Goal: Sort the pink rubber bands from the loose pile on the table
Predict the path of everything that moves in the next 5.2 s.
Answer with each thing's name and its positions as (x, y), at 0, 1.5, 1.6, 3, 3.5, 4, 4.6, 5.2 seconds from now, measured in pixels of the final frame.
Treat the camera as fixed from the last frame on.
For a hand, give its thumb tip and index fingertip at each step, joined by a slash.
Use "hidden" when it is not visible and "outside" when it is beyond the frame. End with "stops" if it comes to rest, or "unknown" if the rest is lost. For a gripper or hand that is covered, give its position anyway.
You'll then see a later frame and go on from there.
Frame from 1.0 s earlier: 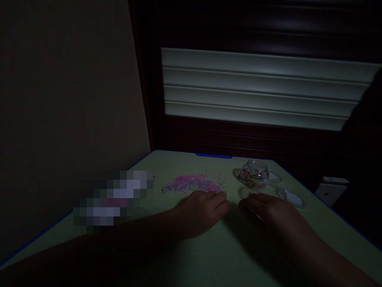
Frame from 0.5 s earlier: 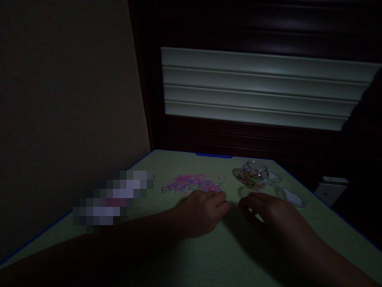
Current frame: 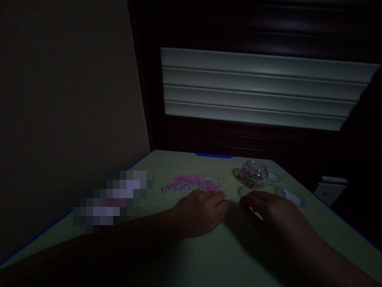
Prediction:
left hand: (224, 212)/(223, 210) (223, 212)/(221, 211) (223, 211)/(221, 210) (207, 204)/(211, 202) (206, 208)/(207, 209) (207, 208)/(207, 210) (216, 205)/(219, 205) (226, 191)/(226, 194)
right hand: (252, 209)/(245, 214) (273, 198)/(265, 196) (264, 202)/(257, 202) (256, 215)/(251, 221) (258, 216)/(251, 221) (256, 215)/(250, 221) (259, 217)/(250, 220) (244, 210)/(242, 211)

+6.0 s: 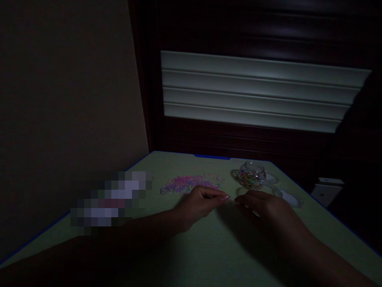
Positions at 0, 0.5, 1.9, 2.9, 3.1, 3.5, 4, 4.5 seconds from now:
left hand: (228, 197)/(229, 199) (229, 199)/(229, 200) (226, 198)/(225, 202) (226, 198)/(225, 202) (226, 197)/(224, 201) (220, 194)/(219, 198) (205, 198)/(205, 203) (203, 197)/(202, 203)
right hand: (244, 207)/(236, 208) (247, 207)/(240, 211) (274, 198)/(266, 197) (270, 198)/(260, 194) (252, 207)/(247, 211) (248, 213)/(244, 221) stops

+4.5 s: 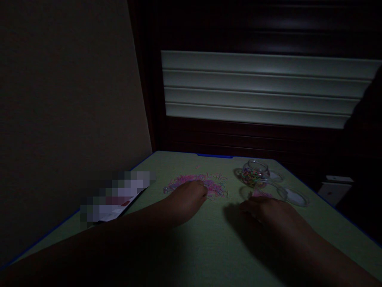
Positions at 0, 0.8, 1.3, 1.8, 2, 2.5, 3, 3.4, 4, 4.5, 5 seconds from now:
pink rubber band: hidden hidden hidden hidden hidden hidden (224, 197) (228, 201) (229, 203) hidden hidden
left hand: (206, 196)/(204, 202) (209, 195)/(209, 198) (203, 199)/(211, 199) (207, 202)/(212, 204) (205, 202)/(212, 204) (214, 200)/(218, 201) (227, 195)/(225, 200) (230, 202)/(227, 207) stops
right hand: (250, 214)/(247, 221) (250, 216)/(247, 222) (250, 214)/(247, 221) (249, 214)/(245, 221) (249, 214)/(245, 220) (250, 213)/(245, 219) (248, 211)/(242, 214) (242, 212)/(236, 211) (245, 213)/(240, 217) (250, 206)/(246, 214) (279, 195)/(270, 193)

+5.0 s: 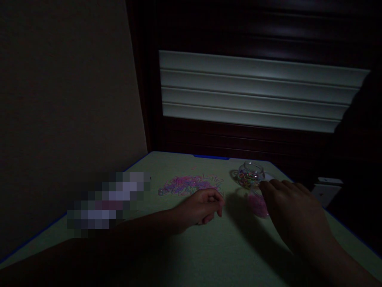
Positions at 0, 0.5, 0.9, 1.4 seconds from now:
right hand: (274, 197)/(265, 196) (281, 198)/(272, 197) (283, 196)/(273, 198) (274, 198)/(265, 196)

